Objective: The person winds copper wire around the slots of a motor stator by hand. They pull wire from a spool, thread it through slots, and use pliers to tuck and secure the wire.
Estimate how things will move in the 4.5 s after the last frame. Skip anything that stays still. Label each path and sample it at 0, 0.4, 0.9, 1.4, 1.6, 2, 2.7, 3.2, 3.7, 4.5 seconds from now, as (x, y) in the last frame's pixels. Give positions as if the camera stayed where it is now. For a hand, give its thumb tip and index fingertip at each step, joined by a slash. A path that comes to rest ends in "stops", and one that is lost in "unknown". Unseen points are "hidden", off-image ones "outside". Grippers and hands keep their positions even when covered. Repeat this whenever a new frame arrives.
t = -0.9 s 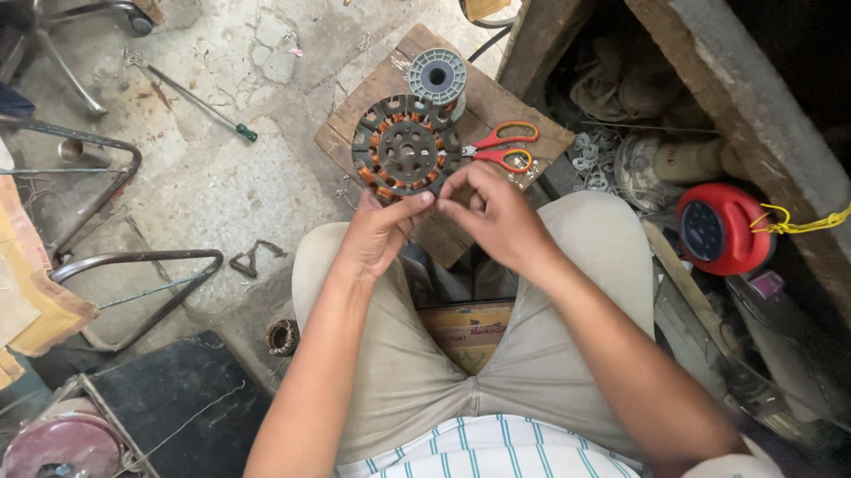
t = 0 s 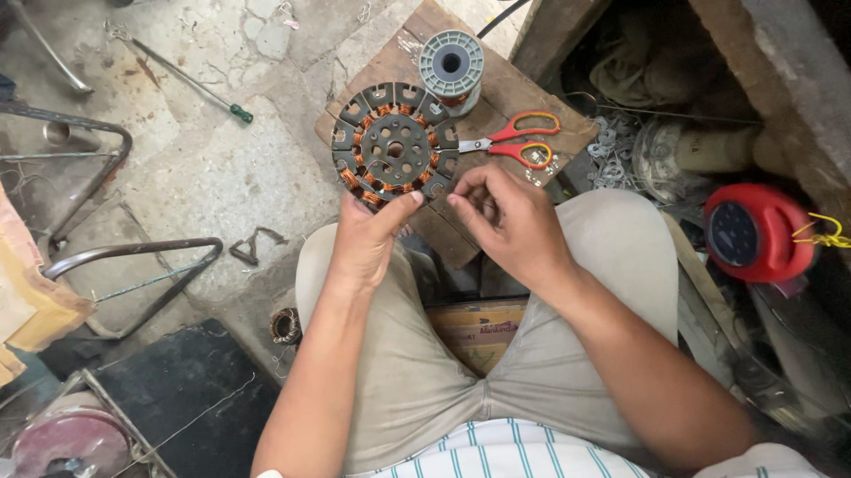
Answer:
round motor stator with copper windings: (395, 147) (392, 144) (411, 140) (416, 135) (421, 136) (426, 137) (409, 142) (404, 142) (405, 142) (415, 143)
left hand: (415, 197)/(400, 161) (409, 192)/(401, 159) (424, 188)/(420, 156) (421, 178)/(416, 150) (428, 183)/(418, 152) (432, 186)/(425, 163) (422, 193)/(419, 154) (427, 189)/(418, 157) (426, 187)/(418, 160) (431, 183)/(426, 157)
right hand: (454, 200)/(465, 190) (452, 196)/(459, 201) (448, 191)/(439, 184) (442, 215)/(449, 215) (446, 221)/(457, 222) (454, 217)/(452, 224) (469, 180)/(462, 189) (461, 191)/(479, 206) (452, 201)/(463, 210) (439, 226)/(449, 228)

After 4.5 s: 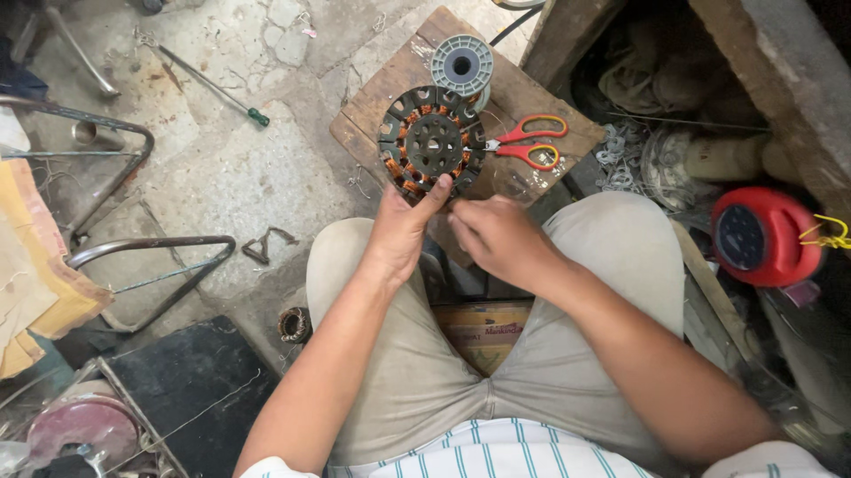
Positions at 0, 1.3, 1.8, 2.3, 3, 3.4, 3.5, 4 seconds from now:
right hand: (452, 224)/(462, 226) (466, 212)/(455, 224) (459, 218)/(446, 214) (461, 217)/(445, 211) (488, 175)/(465, 182) (487, 179)/(471, 188) (482, 183)/(468, 191) (466, 211)/(463, 202)

